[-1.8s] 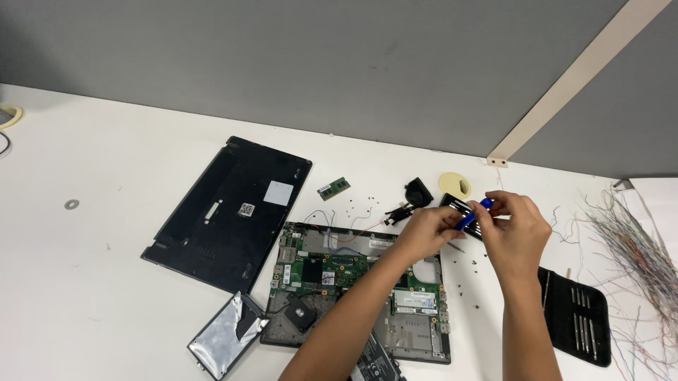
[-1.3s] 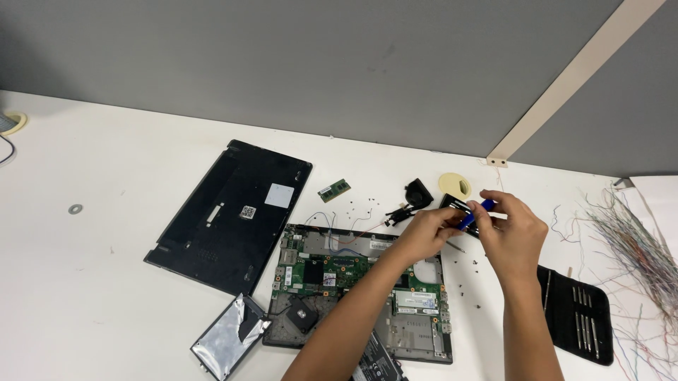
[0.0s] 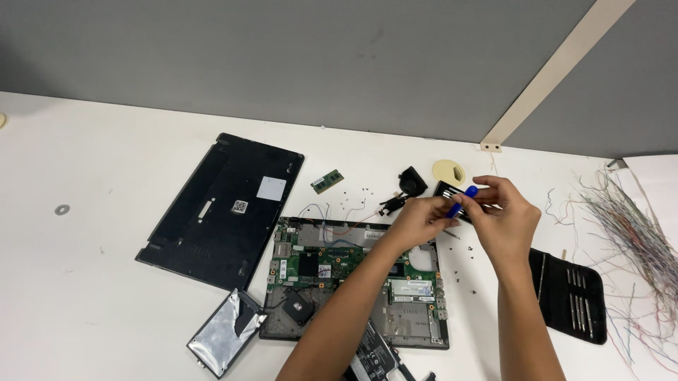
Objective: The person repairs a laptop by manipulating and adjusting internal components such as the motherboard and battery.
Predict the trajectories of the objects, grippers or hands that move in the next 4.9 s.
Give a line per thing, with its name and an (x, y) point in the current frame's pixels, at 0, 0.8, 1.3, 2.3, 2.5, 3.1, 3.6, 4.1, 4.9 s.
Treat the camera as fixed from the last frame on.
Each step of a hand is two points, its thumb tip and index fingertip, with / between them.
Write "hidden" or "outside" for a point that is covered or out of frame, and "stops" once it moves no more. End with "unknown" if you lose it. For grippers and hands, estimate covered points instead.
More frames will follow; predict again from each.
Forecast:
left hand: (454, 222)/(457, 210) (445, 224)/(453, 204) (445, 223)/(451, 215) (445, 215)/(453, 205) (446, 216)/(454, 205) (444, 218)/(449, 212) (441, 211)/(450, 203) (450, 213)/(451, 203) (438, 223)/(445, 212)

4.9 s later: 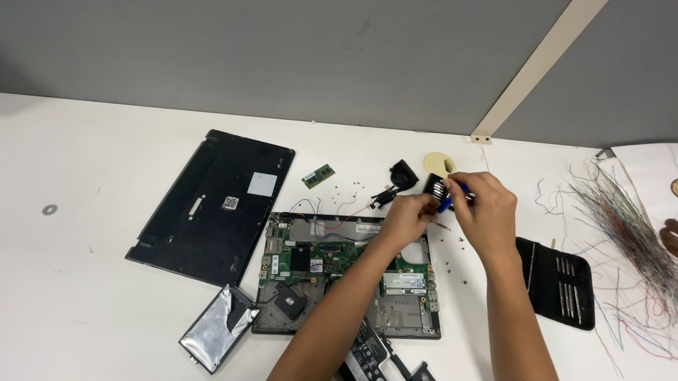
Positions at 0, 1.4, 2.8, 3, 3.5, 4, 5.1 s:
right hand: (447, 181)/(453, 175) (454, 184)/(461, 177) (456, 189)/(457, 176) (462, 192)/(453, 176) (460, 193)/(453, 176) (456, 190)/(457, 170) (435, 199)/(447, 194)

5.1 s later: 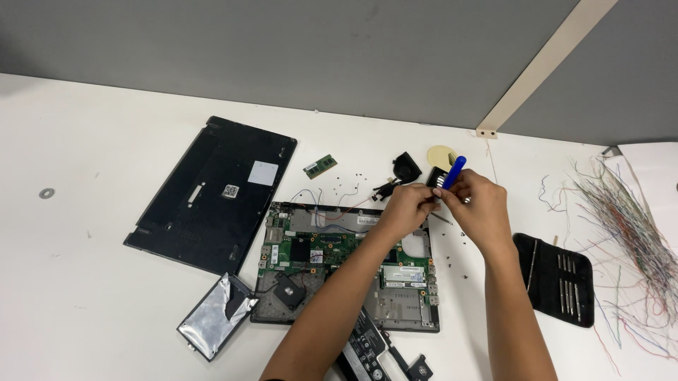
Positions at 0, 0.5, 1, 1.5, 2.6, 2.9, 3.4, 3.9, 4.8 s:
blue-handled screwdriver: (446, 185) (451, 199) (464, 204) (463, 203) (451, 207) (451, 207) (458, 206) (458, 205) (446, 204)
left hand: (433, 204)/(440, 195) (428, 215)/(437, 207) (427, 235)/(428, 217) stops
right hand: (438, 192)/(451, 187) (436, 209)/(442, 200) (444, 207)/(447, 205) (445, 209)/(447, 207) (434, 212)/(438, 210) (433, 213)/(437, 209) (438, 214)/(447, 195) (441, 212)/(450, 204) (435, 213)/(438, 201)

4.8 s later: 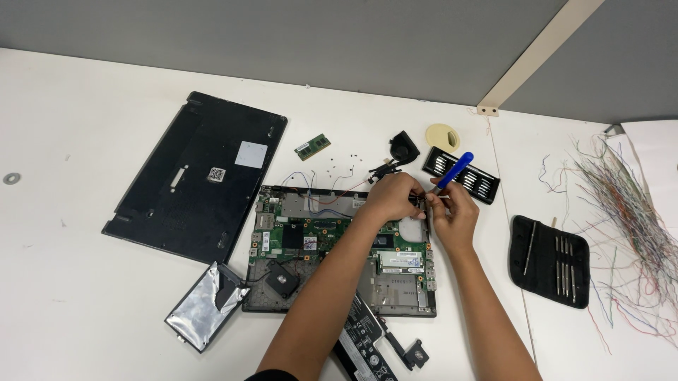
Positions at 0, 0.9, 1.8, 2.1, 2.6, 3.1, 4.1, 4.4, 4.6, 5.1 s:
left hand: (420, 221)/(420, 198) (446, 182)/(450, 165) (441, 181)/(445, 167) (443, 184)/(447, 171) (443, 184)/(444, 172) (440, 179)/(437, 165) (441, 186)/(435, 171) (437, 184)/(444, 171) (439, 185)/(434, 171) (433, 179)/(442, 161)

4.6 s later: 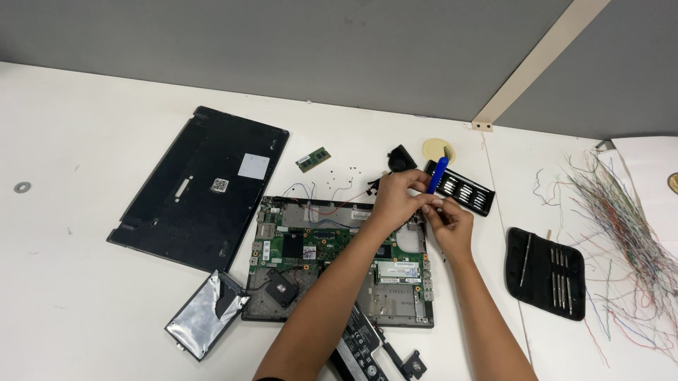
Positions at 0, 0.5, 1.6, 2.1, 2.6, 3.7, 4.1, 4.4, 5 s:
blue-handled screwdriver: (432, 188) (439, 185) (432, 186) (434, 185) (430, 182) (421, 176) stops
left hand: (437, 198)/(432, 183) (431, 192)/(440, 174) (436, 196)/(426, 185) (429, 194)/(441, 179) (434, 192)/(430, 177) (426, 181)/(429, 167) stops
right hand: (425, 207)/(425, 203) (429, 209)/(426, 203) (424, 205)/(427, 199) (428, 206)/(436, 189) (431, 202)/(432, 193) (432, 206)/(427, 196) stops

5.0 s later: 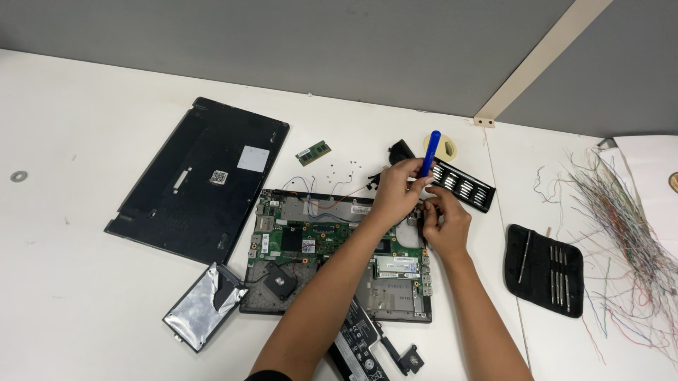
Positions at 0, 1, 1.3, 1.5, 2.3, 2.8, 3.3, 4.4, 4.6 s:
blue-handled screwdriver: (425, 173) (424, 172) (425, 172) (425, 172) (435, 183) stops
left hand: (430, 178)/(432, 164) (430, 177)/(431, 163) (430, 178)/(431, 163) (430, 178)/(431, 164) (438, 191)/(437, 175) stops
right hand: (431, 203)/(430, 189) (434, 200)/(431, 189) (433, 199)/(435, 189) (434, 203)/(434, 189) (430, 200)/(430, 189) (429, 201)/(431, 189) (428, 202)/(431, 192) (429, 205)/(427, 203) (433, 202)/(430, 195)

